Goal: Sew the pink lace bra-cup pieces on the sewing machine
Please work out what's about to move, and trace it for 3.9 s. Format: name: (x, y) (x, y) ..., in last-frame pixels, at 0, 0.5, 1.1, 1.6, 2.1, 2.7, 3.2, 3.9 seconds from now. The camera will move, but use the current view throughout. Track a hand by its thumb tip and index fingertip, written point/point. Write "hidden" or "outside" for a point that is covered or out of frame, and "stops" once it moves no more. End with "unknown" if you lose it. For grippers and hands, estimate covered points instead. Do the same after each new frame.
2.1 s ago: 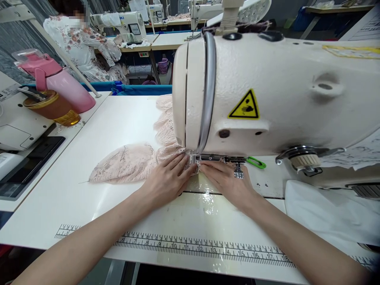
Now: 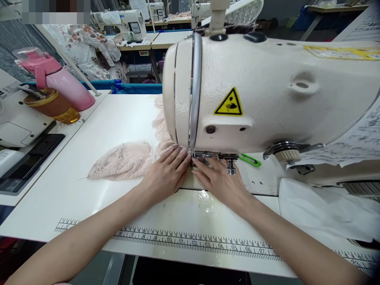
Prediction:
pink lace bra-cup piece: (122, 162) (122, 162) (126, 156) (126, 157) (126, 160) (9, 116) (181, 210) (184, 206)
left hand: (188, 171)/(192, 158) (188, 170)/(189, 160) (125, 174)/(125, 174) (139, 171)/(139, 173) (128, 167)/(130, 170) outside (183, 162)/(183, 162) (198, 195)/(199, 168)
right hand: (199, 170)/(196, 159) (204, 163)/(205, 160) (206, 166)/(202, 161) (206, 165)/(203, 162) (206, 163)/(204, 161) (205, 163)/(205, 160) (213, 160)/(206, 158) (214, 169)/(199, 163)

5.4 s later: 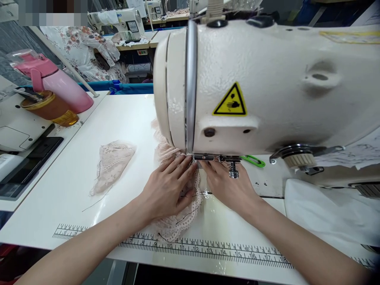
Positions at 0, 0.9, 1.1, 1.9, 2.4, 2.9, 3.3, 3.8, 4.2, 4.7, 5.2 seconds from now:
pink lace bra-cup piece: (179, 199) (179, 197) (178, 197) (176, 177) (182, 178) (180, 173) (176, 168) (177, 167) (177, 166) (175, 164) (173, 164)
left hand: (193, 189)/(196, 164) (192, 188)/(195, 163) (193, 188)/(197, 164) (158, 214)/(162, 210) (183, 191)/(191, 195) (183, 186)/(185, 186) (187, 193)/(188, 183) (190, 194)/(190, 182) (187, 188)/(193, 179) (186, 186)/(193, 179) (179, 181)/(185, 177)
right hand: (218, 175)/(201, 159) (216, 172)/(201, 159) (215, 170)/(202, 161) (207, 191)/(201, 191) (202, 193)/(196, 183) (204, 185)/(195, 189) (202, 185)/(192, 189) (205, 182)/(195, 185) (208, 176)/(202, 179) (205, 176)/(199, 179) (201, 178)/(190, 180)

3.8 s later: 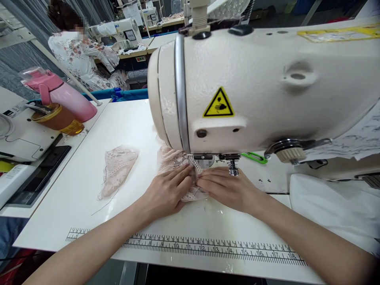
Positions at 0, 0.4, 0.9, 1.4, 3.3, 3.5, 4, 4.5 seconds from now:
left hand: (193, 194)/(193, 182) (190, 189)/(195, 179) (189, 186)/(195, 179) (182, 182)/(187, 178) (188, 179)/(200, 169) (185, 179)/(199, 170) (180, 177)/(188, 175) (182, 181)/(194, 166)
right hand: (207, 181)/(198, 185) (209, 176)/(204, 179) (206, 175)/(201, 179) (203, 178)/(193, 181) (211, 170)/(199, 166) (212, 169)/(201, 166) (202, 172)/(197, 177) (199, 177)/(193, 182)

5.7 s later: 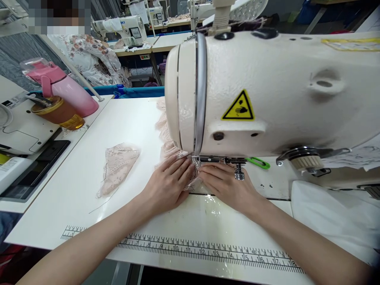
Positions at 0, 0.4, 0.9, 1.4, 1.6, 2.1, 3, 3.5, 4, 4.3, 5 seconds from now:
pink lace bra-cup piece: (178, 164) (179, 163) (180, 161) (180, 161) (180, 161) (179, 159) (181, 159) (179, 158) (178, 158) (178, 158) (177, 155)
left hand: (189, 184)/(195, 167) (190, 185)/(198, 168) (190, 185)/(200, 170) (183, 181)/(194, 167) (183, 179)/(193, 165) (185, 180)/(193, 166) (190, 181)/(198, 166) (191, 179)/(200, 168) (192, 181)/(197, 167) (194, 181)/(195, 168) (192, 179)/(191, 164)

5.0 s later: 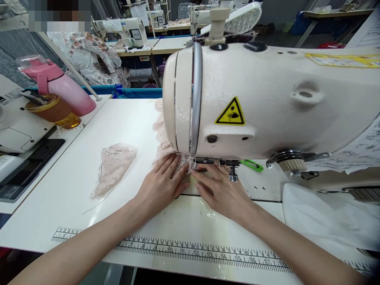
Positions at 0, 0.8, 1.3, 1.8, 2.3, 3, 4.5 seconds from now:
pink lace bra-cup piece: (173, 156) (170, 155) (170, 154) (171, 153) (173, 152) (172, 151) (174, 146)
left hand: (188, 180)/(187, 165) (187, 181)/(193, 168) (187, 181)/(193, 168) (188, 181)/(192, 168) (188, 181)/(192, 166) (188, 181)/(192, 164) (146, 164)/(151, 154)
right hand: (200, 182)/(191, 171) (199, 181)/(192, 171) (198, 180)/(192, 170) (198, 177)/(194, 171) (199, 178)/(195, 170) (204, 174)/(198, 165) (204, 172)/(200, 162)

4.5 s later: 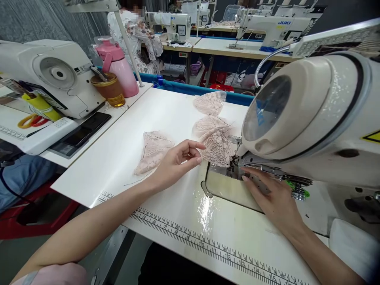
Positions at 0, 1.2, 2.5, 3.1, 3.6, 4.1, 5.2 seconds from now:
pink lace bra-cup piece: (153, 151) (153, 151) (153, 151) (153, 151) (153, 147) (195, 209) (221, 230)
left hand: (203, 157)/(205, 150) (210, 171)/(213, 159) (202, 154)/(198, 144) (200, 151)/(196, 142) (178, 163)/(177, 150) (200, 236)/(220, 236) (244, 219)/(233, 203)
right hand: (247, 181)/(242, 169) (251, 184)/(242, 169) (250, 185)/(242, 170) (249, 183)/(242, 170) (249, 182)/(243, 172) (249, 185)/(239, 176) (261, 209)/(246, 206)

